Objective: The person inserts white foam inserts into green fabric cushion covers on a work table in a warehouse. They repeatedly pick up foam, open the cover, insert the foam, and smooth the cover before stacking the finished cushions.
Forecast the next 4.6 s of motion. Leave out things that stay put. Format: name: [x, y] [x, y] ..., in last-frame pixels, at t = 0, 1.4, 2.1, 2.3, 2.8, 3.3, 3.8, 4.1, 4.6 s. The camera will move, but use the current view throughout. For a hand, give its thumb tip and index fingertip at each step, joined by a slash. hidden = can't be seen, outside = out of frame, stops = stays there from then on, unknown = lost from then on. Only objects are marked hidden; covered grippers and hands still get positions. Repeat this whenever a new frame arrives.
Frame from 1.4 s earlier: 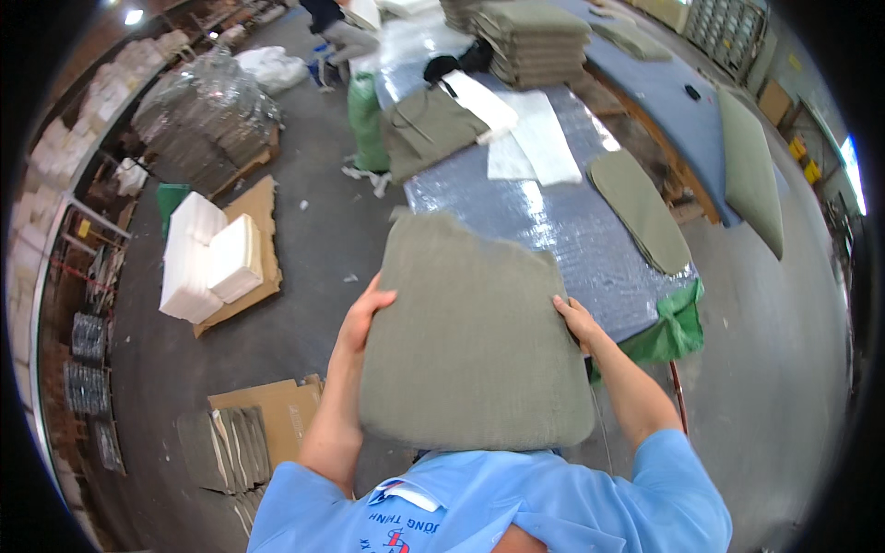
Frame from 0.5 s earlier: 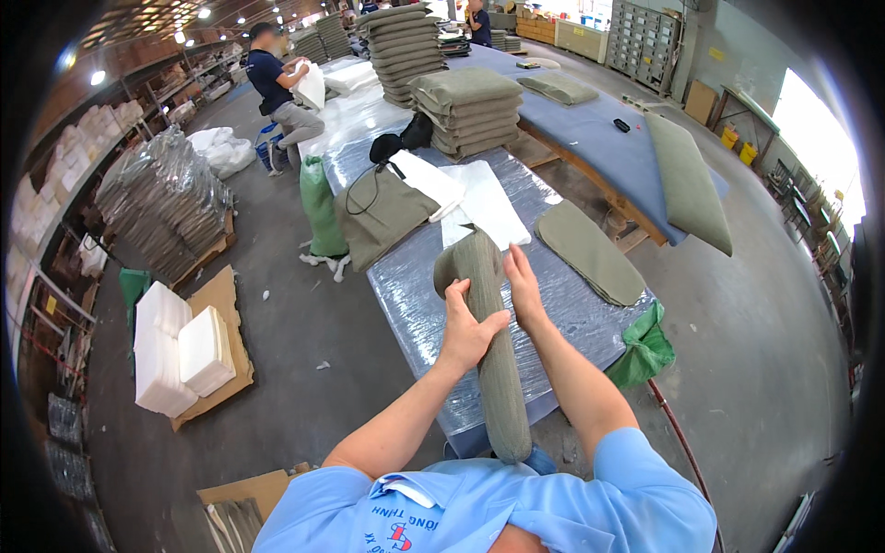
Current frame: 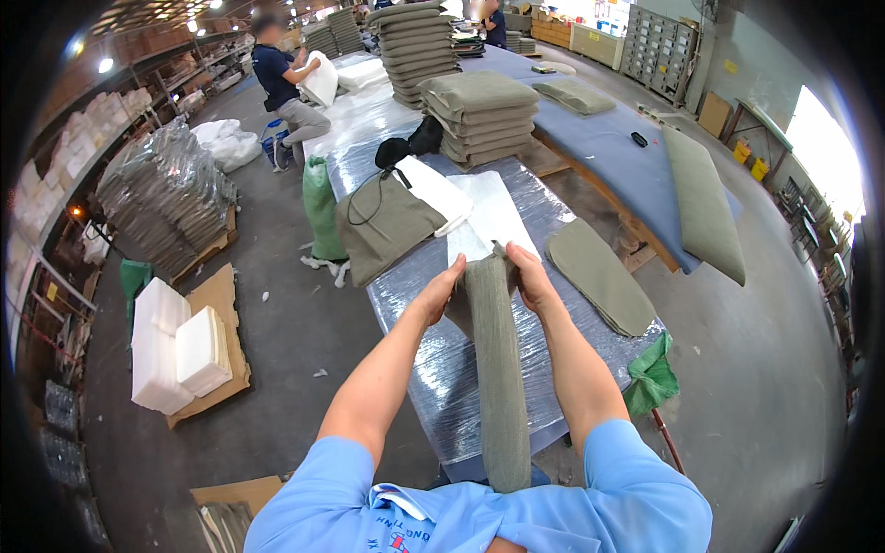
left hand: [464, 255]/[473, 265] [503, 216]/[500, 234] [490, 235]/[504, 260] [484, 238]/[495, 264] [470, 237]/[477, 241] [487, 233]/[486, 244] [480, 228]/[476, 239] [477, 225]/[472, 235] [508, 255]/[474, 239]
right hand: [509, 240]/[495, 249] [516, 260]/[505, 275] [506, 215]/[515, 239] [490, 220]/[499, 235] [503, 222]/[507, 245] [518, 241]/[508, 243] [503, 245]/[499, 256] [491, 244]/[489, 258] [484, 240]/[484, 243]

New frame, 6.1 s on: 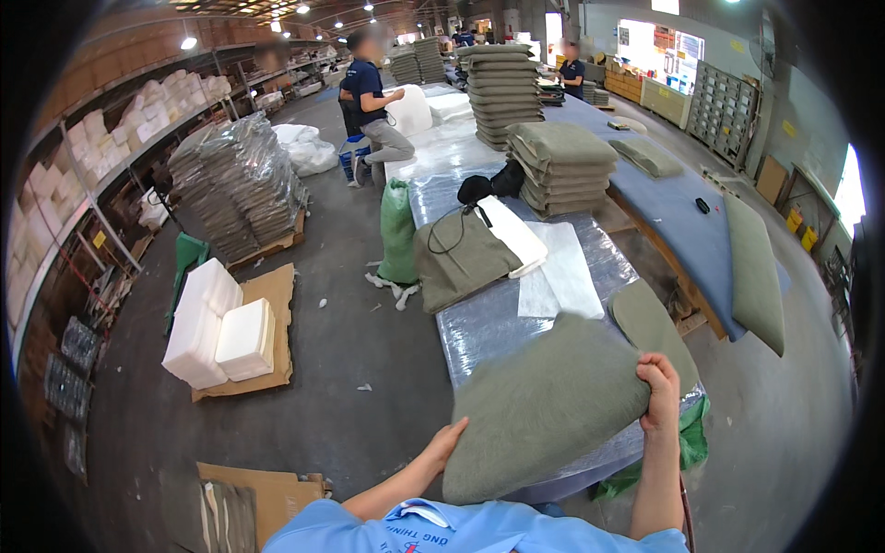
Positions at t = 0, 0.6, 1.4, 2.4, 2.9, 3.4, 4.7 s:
green fabric-covered cushion: [549, 405] [540, 366] [542, 393] [561, 390] stops
left hand: [469, 416]/[475, 424] [517, 355]/[527, 344] [559, 275]/[556, 275] [562, 280]/[563, 280] [561, 262]/[562, 266] [585, 260]/[576, 267] [565, 285]/[562, 284]
right hand: [642, 372]/[642, 365] [529, 424]/[549, 394] [583, 281]/[568, 286] [597, 294]/[591, 295] [586, 286]/[572, 295] [596, 292]/[583, 300] [603, 288]/[597, 294]

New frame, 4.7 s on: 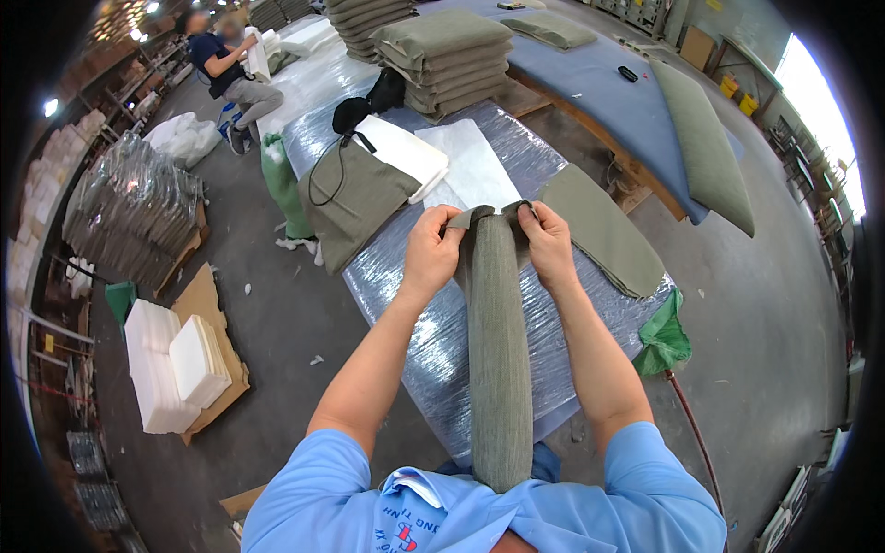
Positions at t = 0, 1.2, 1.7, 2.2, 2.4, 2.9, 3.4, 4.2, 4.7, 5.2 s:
green fabric-covered cushion: [499, 348] [500, 347] [504, 337] [496, 338] [493, 349] [489, 337] stops
left hand: [463, 218]/[459, 217] [462, 211]/[459, 220] [480, 193]/[475, 199] [477, 194]/[487, 218] [491, 216]/[486, 220] [462, 205]/[483, 210] [468, 203]/[479, 218] [456, 186]/[462, 190] [459, 176]/[459, 186] [471, 172]/[458, 181]
right hand: [519, 208]/[512, 217] [509, 199]/[497, 211] [512, 206]/[502, 218] [492, 192]/[490, 207] [482, 193]/[488, 206] [492, 192]/[488, 206] [505, 191]/[491, 190] [500, 199]/[489, 206] [483, 204]/[473, 215] [487, 207]/[480, 218]

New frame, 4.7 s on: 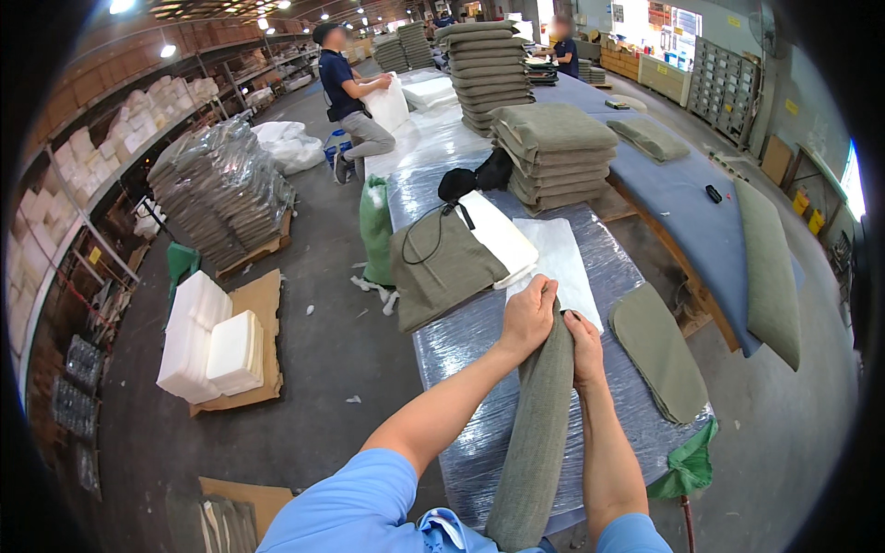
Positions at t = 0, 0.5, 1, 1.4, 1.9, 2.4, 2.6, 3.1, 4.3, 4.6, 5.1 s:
green fabric-covered cushion: [539, 426] [538, 428] [532, 437] [525, 419] [504, 430] [499, 497] [488, 511] [493, 520] [517, 510] [512, 492] [502, 470]
left hand: [553, 283]/[550, 291] [564, 282]/[550, 286] [589, 340]/[543, 287] [536, 308]/[529, 284] [403, 355]/[408, 352] [410, 481]/[426, 484] [418, 510]/[427, 506] [433, 524]/[404, 525] [369, 508]/[398, 502] [342, 480]/[381, 477] [354, 457]/[389, 454]
right hand: [566, 313]/[555, 321] [569, 316]/[560, 324] [555, 297]/[558, 308] [591, 411]/[581, 418] [645, 441]/[620, 442] [649, 436]/[634, 452] [626, 474]/[626, 465] [573, 507]/[586, 496] [629, 449]/[596, 462] [654, 437]/[603, 446] [646, 414]/[603, 424]

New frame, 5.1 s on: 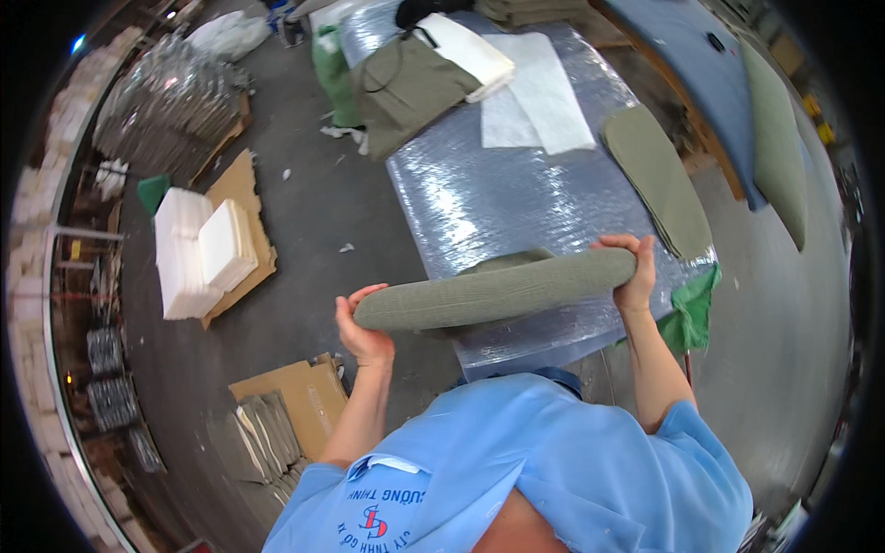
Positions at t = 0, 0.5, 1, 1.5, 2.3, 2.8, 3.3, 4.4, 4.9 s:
green fabric-covered cushion: [495, 290] [498, 334] [512, 351] [515, 353] [508, 357] [510, 343] [514, 341] [505, 336] [503, 337]
left hand: [336, 299]/[373, 288] [372, 339]/[400, 337] [479, 316]/[471, 299] [488, 285]/[481, 263] [495, 277]/[487, 272] [489, 268]/[484, 269] [490, 263]/[483, 263] [461, 277]/[454, 276] [461, 278]/[453, 278]
right hand: [653, 235]/[604, 239] [631, 277]/[605, 280] [535, 280]/[534, 257] [524, 258]/[527, 249] [499, 263]/[509, 278] [498, 263]/[510, 268] [504, 272]/[520, 281] [515, 266]/[524, 267] [516, 268]/[525, 270]

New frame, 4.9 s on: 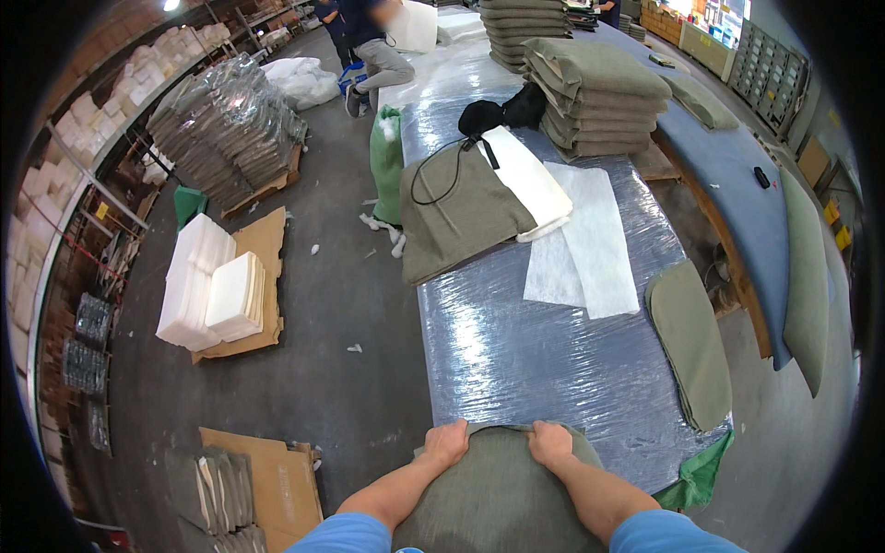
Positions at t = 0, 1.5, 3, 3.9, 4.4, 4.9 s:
green fabric-covered cushion: [498, 498] [517, 500] [500, 477] [481, 498] [517, 461] [505, 459]
left hand: [468, 432]/[459, 429] [422, 537]/[399, 495] [338, 427]/[376, 429] [287, 371]/[323, 356] [483, 421]/[512, 396] [480, 442]/[487, 397]
right hand: [527, 431]/[536, 434] [572, 523]/[603, 475] [670, 415]/[631, 420] [655, 530]/[617, 508] [559, 511]/[531, 475] [550, 500]/[526, 457]

